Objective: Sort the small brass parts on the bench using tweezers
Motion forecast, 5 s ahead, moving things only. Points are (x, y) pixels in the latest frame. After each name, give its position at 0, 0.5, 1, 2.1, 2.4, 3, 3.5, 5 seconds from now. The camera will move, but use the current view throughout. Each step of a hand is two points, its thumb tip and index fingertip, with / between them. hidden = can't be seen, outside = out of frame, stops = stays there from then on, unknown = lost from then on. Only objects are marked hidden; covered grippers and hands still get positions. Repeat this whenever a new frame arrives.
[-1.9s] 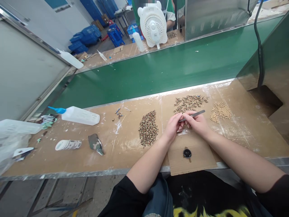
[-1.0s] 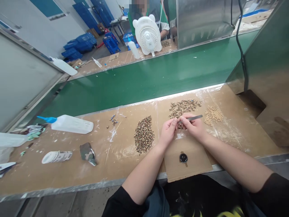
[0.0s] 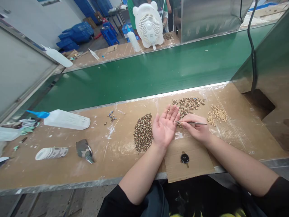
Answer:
metal tweezers: (193, 124) (197, 132) (223, 101) (220, 112) (222, 116) (195, 118) (189, 119) (203, 114)
left hand: (160, 111)/(170, 106) (179, 118)/(180, 123) (169, 112)/(170, 120) (168, 113)/(168, 123) (177, 116)/(178, 125) (178, 116)/(179, 124) (174, 115)/(174, 125) (182, 124)/(183, 131)
right hand: (181, 124)/(179, 125) (182, 129)/(179, 129) (225, 93)/(211, 97) (214, 112)/(213, 113) (211, 115)/(211, 117) (185, 119)/(185, 122) (182, 122)/(178, 119) (198, 114)/(192, 119)

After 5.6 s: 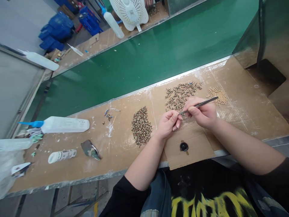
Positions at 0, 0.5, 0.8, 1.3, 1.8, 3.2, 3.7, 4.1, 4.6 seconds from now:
metal tweezers: (199, 105) (200, 103) (206, 115) (193, 144) (193, 142) (202, 95) (198, 95) (197, 95) (193, 98)
single small brass part: (179, 115) (183, 114) (186, 113) (187, 103) (186, 104) (187, 108) (187, 108) (189, 112) (189, 114)
left hand: (176, 114)/(180, 121) (182, 115)/(187, 120) (180, 109)/(189, 114) (182, 106)/(188, 102) (181, 104)/(183, 103) (187, 112)/(187, 108) (186, 111)/(188, 108) (188, 115)/(188, 108) (189, 117)/(188, 108)
right hand: (188, 109)/(184, 114) (191, 104)/(188, 111) (199, 115)/(197, 122) (185, 145)/(189, 151) (185, 144)/(188, 149) (196, 94)/(196, 101) (196, 91)/(193, 99) (194, 94)/(189, 100) (187, 96)/(191, 105)

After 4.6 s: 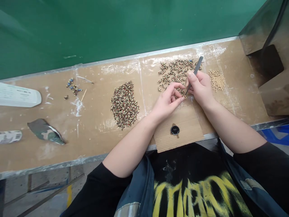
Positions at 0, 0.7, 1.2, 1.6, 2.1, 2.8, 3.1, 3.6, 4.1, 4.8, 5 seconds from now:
metal tweezers: (194, 76) (196, 76) (196, 75) (196, 76) (196, 75) (197, 74) (197, 74) (197, 74) (199, 74) (200, 71) (207, 74)
single small brass part: (185, 96) (184, 95) (183, 94) (182, 93) (182, 92) (181, 92) (181, 92) (181, 92) (181, 92) hidden hidden
left hand: (184, 100)/(184, 90) (184, 97)/(183, 90) (183, 96)/(182, 90) (182, 95)/(181, 90) (181, 95)/(180, 90) (181, 95)/(179, 89) (180, 94)/(179, 90) (180, 94)/(178, 89) (180, 93)/(178, 90) (173, 92)/(176, 87) (170, 92)/(173, 85)
right hand: (189, 72)/(188, 86) (192, 69)/(190, 83) (194, 67)/(190, 83) (194, 66)/(190, 82) (193, 66)/(190, 82) (193, 66)/(189, 82) (193, 65)/(190, 81) (193, 66)/(190, 82) (193, 66)/(189, 82) (200, 64)/(191, 79) (207, 63)/(196, 78)

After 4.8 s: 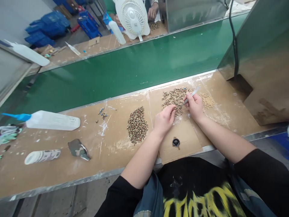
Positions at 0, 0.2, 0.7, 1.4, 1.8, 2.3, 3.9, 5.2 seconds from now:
metal tweezers: (190, 97) (196, 98) (197, 98) (193, 98) (193, 98) (191, 98) (182, 100) (214, 129)
left hand: (174, 113)/(176, 108) (172, 112)/(173, 107) (169, 111)/(170, 107) (143, 119)/(144, 119) (144, 118)/(143, 119) (146, 119)/(144, 121) (163, 105)/(157, 102) (163, 110)/(168, 107)
right hand: (188, 93)/(186, 102) (193, 93)/(189, 101) (195, 93)/(189, 101) (188, 96)/(186, 104) (189, 95)/(186, 103) (186, 97)/(184, 104) (173, 102)/(174, 105) (211, 128)/(206, 128)

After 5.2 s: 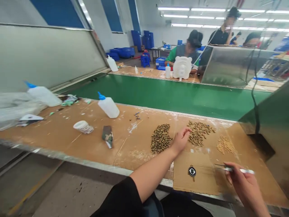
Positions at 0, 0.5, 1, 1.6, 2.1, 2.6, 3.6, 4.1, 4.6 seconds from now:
metal tweezers: (235, 169) (195, 173) (173, 174) (172, 176) (167, 179) (160, 175) (208, 150) (227, 140) (212, 164)
right hand: (233, 166)/(225, 167) (189, 183)/(183, 177) (169, 180)/(165, 175) (169, 178)/(164, 176) (166, 186)/(163, 179) (162, 186)/(160, 181) (184, 159)/(182, 161) (232, 136)/(224, 139) (209, 163)/(219, 168)

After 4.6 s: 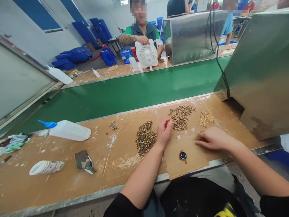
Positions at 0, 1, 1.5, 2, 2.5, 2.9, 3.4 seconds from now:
metal tweezers: (202, 139) (211, 144) (211, 144) (211, 144) (211, 144) (211, 144) hidden
loose batch of small brass parts: (182, 116) (186, 116) (183, 107) (180, 107) (169, 81) (172, 80) (172, 80)
left hand: (171, 120)/(174, 121) (164, 118)/(169, 118) (167, 118)/(170, 118) (168, 120)/(172, 121) (172, 123)/(176, 124) stops
right hand: (196, 142)/(205, 142) (173, 104)/(174, 107) (182, 119)/(185, 103) (176, 114)/(176, 103) (168, 75)/(171, 72) (184, 83)/(186, 88) (186, 80)/(186, 79)

